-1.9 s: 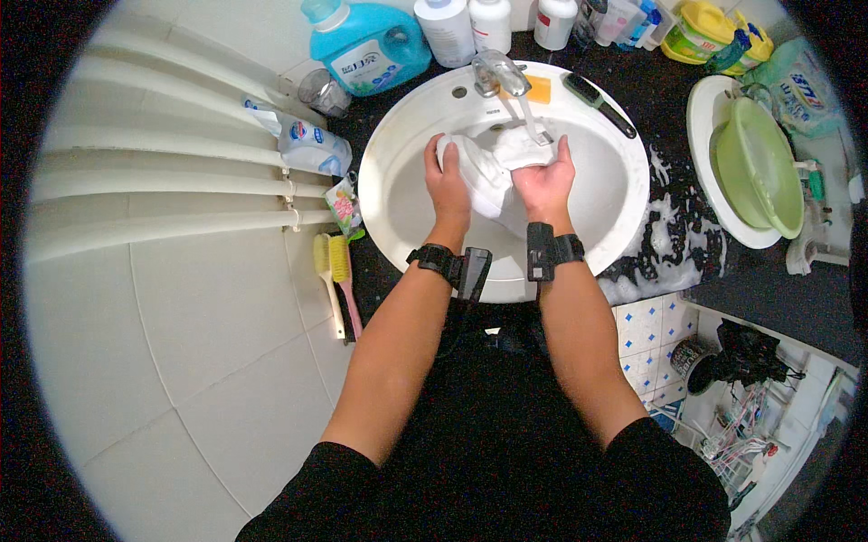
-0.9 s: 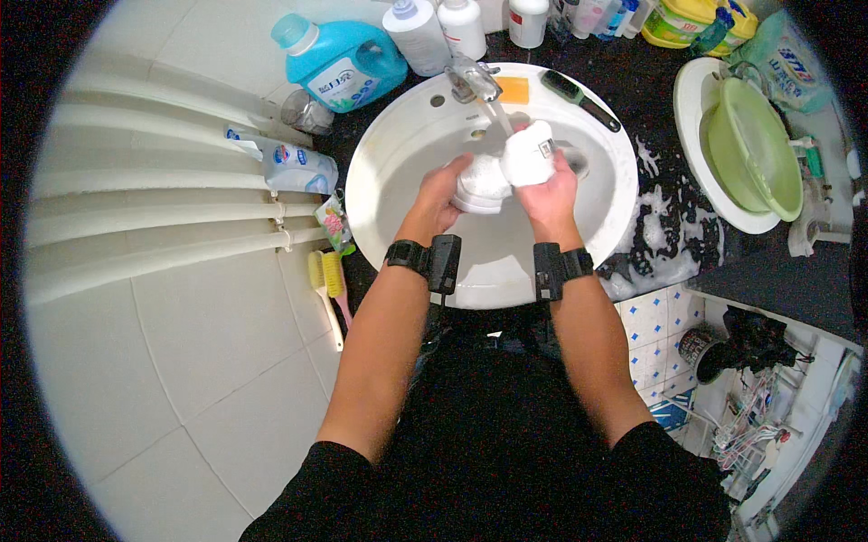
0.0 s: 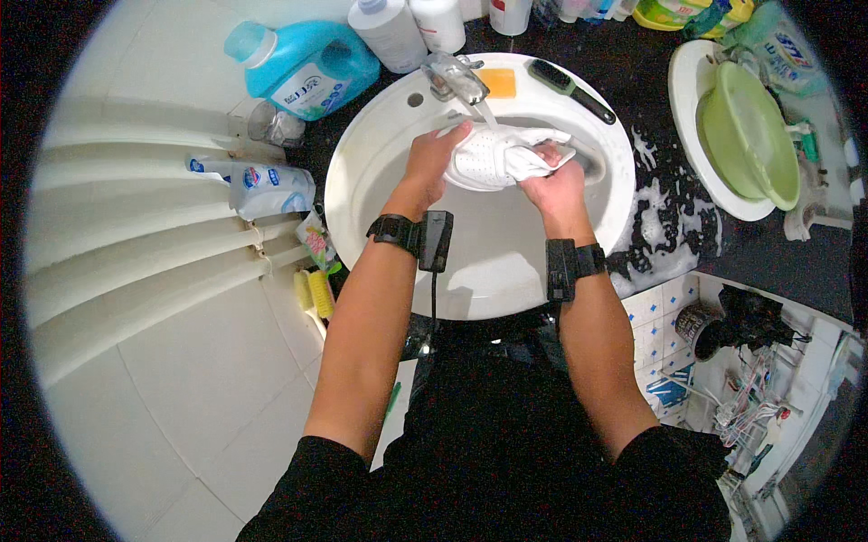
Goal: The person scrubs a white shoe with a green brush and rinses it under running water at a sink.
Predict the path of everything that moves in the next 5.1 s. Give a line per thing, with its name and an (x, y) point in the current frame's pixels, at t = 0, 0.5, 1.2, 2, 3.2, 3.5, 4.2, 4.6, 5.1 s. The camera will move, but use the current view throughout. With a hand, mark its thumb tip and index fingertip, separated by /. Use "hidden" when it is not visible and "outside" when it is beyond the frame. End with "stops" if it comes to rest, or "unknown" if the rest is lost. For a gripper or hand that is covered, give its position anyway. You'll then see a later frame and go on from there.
white shoe: (505, 156) (521, 162) (513, 157) (505, 151) (525, 161) (494, 163) stops
left hand: (471, 125)/(467, 130) (488, 127)/(485, 133) (463, 110)/(469, 126) (469, 118)/(475, 138) (456, 133)/(469, 140) (452, 132)/(464, 137) (453, 149)/(455, 162) (455, 144)/(447, 155) (443, 132)/(446, 150)
right hand: (554, 143)/(558, 143) (579, 153)/(572, 137) (486, 170)/(494, 141) (490, 66)/(486, 73) (467, 170)/(471, 139) (494, 172)/(501, 137) (500, 191)/(516, 145) (474, 159)/(494, 141) (498, 158)/(500, 142)

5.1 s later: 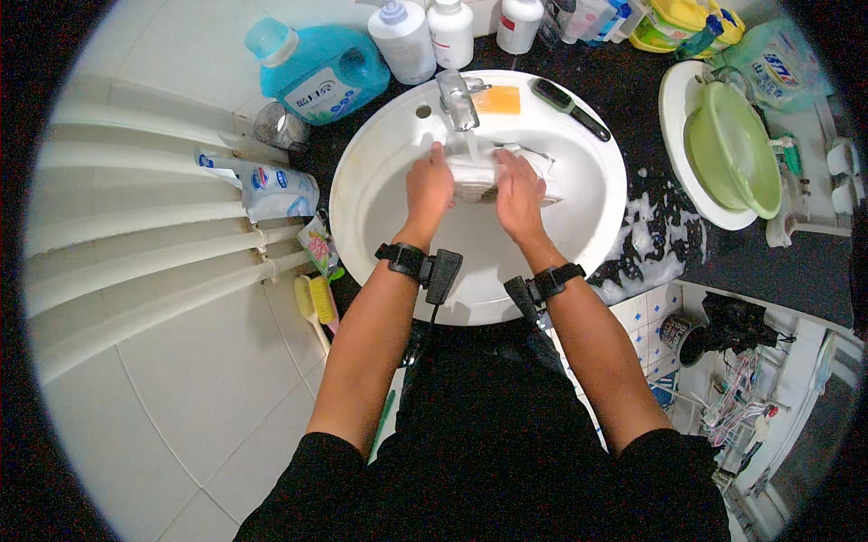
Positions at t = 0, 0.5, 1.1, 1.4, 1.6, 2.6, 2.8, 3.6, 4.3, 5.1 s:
white shoe: (486, 173) (480, 175) (465, 177) (480, 180) (486, 179) (497, 196) (501, 185) (478, 186) (478, 188) (493, 199)
left hand: (444, 146)/(443, 164) (477, 180)/(457, 167) (416, 198)/(413, 183) (417, 208)/(414, 197) (431, 207)/(424, 201) (478, 242)/(439, 216) (471, 222)/(401, 208) (453, 147)/(467, 153) (455, 152)/(468, 165) (470, 175)/(486, 180)
right hand: (495, 173)/(495, 157) (484, 171)/(498, 150) (534, 161)/(524, 165) (541, 167)/(547, 153) (533, 176)/(555, 148) (547, 189)/(551, 148) (545, 190)/(548, 138) (480, 140)/(480, 132) (478, 148)/(483, 135) (504, 182)/(506, 151)

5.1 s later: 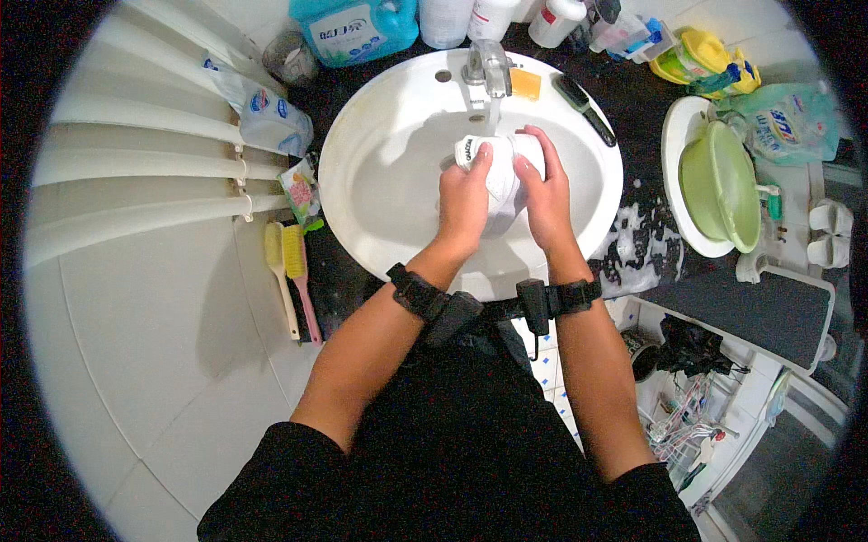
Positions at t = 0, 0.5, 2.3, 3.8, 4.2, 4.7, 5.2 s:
white shoe: (499, 173) (482, 162) (475, 182) (511, 183) (509, 198) (517, 203) (512, 211)
green brush with black handle: (586, 108) (586, 108) (544, 112) (566, 218) (578, 223) (585, 226) (580, 249)
left hand: (483, 145)/(494, 155) (486, 113)/(499, 120) (463, 172)/(467, 166) (527, 161)/(537, 166) (549, 187)/(555, 198) (555, 214)/(553, 227) (543, 216)/(547, 226)
right hand: (515, 158)/(521, 131) (499, 141)/(522, 120) (544, 136)/(555, 102) (566, 231)/(571, 194) (577, 238)/(584, 203) (586, 248)/(587, 219) (577, 261)/(583, 232)

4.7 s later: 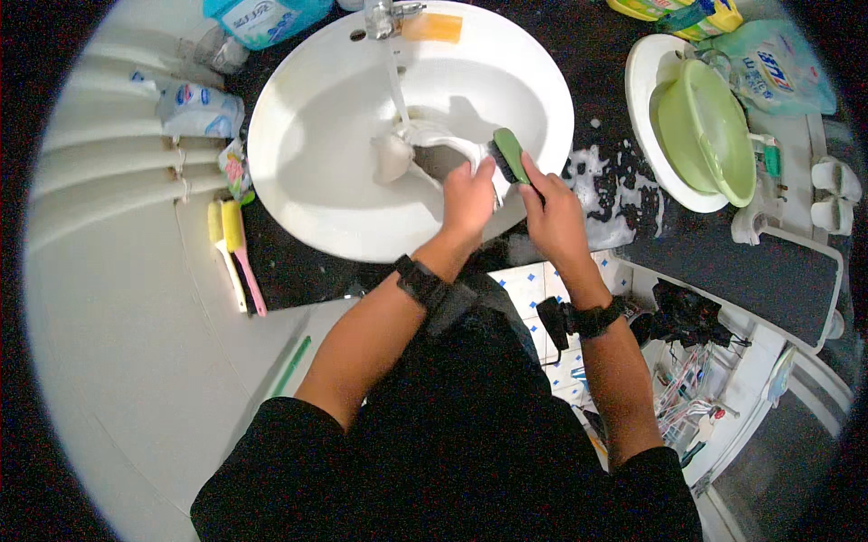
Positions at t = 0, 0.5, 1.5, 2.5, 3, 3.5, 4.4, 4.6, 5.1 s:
white shoe: (448, 156) (442, 165) (440, 170) (428, 163) (432, 169) (445, 160) (421, 108) (434, 103) (442, 107)
green brush with black handle: (521, 172) (517, 197) (514, 220) (493, 181) (517, 221) (547, 201) (445, 107) (446, 75) (462, 108)
left hand: (490, 164)/(494, 179) (476, 166)/(487, 179) (479, 195)/(481, 195) (488, 195)/(486, 205) (499, 216)/(481, 194) (466, 164)/(465, 153) (420, 90)/(430, 89) (432, 82)/(444, 86) (433, 76)/(448, 82)
right hand: (528, 198)/(526, 165) (519, 213)/(522, 180) (520, 236)/(519, 200) (505, 211)/(500, 168) (520, 234)/(514, 197) (542, 219)/(546, 181) (444, 128)/(451, 83) (451, 105)/(455, 65) (459, 141)/(460, 98)

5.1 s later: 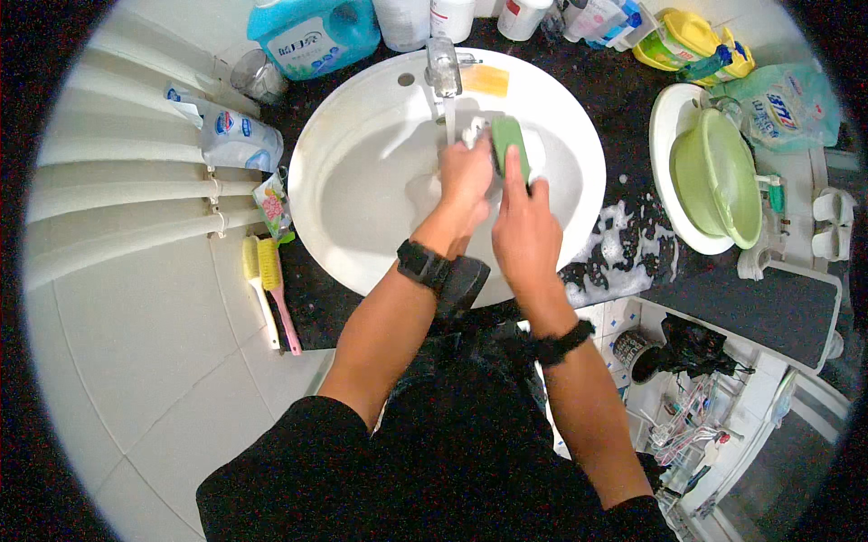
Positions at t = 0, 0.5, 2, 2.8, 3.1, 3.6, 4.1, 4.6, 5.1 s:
white shoe: (494, 160) (498, 154) (471, 182) (493, 201) (487, 197) (509, 178) (504, 176) (500, 173) (479, 139)
green brush with black handle: (515, 165) (521, 164) (504, 163) (520, 205) (518, 211) (486, 185) (499, 214) (538, 121) (545, 89)
left hand: (487, 129)/(499, 135) (490, 124)/(500, 133) (451, 160)/(461, 157) (470, 176)/(478, 171) (471, 187)/(479, 182) (431, 165)/(491, 163) (441, 153)/(501, 158) (436, 144)/(493, 144) (442, 110)/(466, 106)
right hand: (512, 197)/(514, 155) (516, 199)/(524, 152) (511, 204)/(509, 157) (514, 242)/(510, 190) (512, 237)/(510, 191) (483, 227)/(483, 181) (496, 235)/(495, 192) (544, 140)/(550, 108) (554, 106)/(554, 77)

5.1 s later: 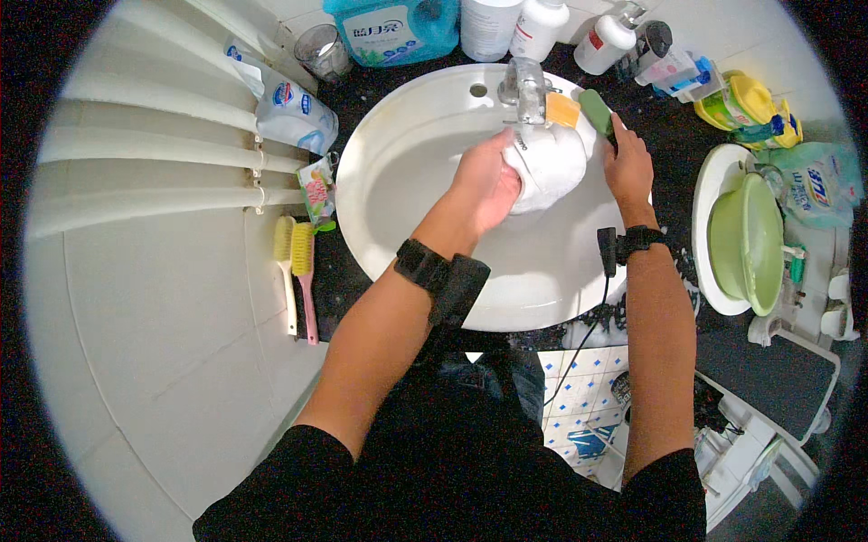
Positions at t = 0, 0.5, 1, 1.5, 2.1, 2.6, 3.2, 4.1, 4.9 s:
white shoe: (542, 168) (540, 168) (530, 169) (452, 188) (481, 193) (479, 191) (528, 176) (530, 181) (513, 194)
green brush with black handle: (606, 127) (616, 128) (619, 131) (520, 160) (541, 163) (543, 152) (616, 137) (618, 145) (618, 145)
left hand: (513, 131)/(535, 132) (521, 133)/(537, 138) (506, 136)/(520, 141) (415, 163)/(437, 162) (450, 166)/(470, 166) (443, 164)/(463, 160) (508, 132)/(521, 136) (525, 152)/(540, 150) (531, 146)/(538, 148)
right hand: (611, 146)/(617, 117) (623, 146)/(627, 126) (609, 148)/(619, 134) (506, 157)/(504, 163) (542, 179)/(550, 164) (555, 170)/(556, 153) (624, 147)/(630, 127) (551, 154)/(562, 144) (525, 165)/(544, 144)

